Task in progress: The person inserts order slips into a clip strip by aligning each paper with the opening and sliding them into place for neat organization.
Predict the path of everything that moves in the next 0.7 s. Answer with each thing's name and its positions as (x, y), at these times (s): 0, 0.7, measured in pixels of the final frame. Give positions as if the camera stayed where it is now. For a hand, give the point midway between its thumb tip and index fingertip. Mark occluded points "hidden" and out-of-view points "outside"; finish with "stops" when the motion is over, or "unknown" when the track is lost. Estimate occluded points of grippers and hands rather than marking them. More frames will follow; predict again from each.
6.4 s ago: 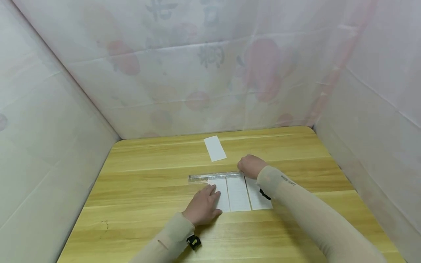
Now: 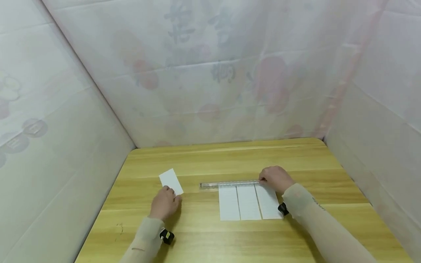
left hand: (181, 198) (178, 189)

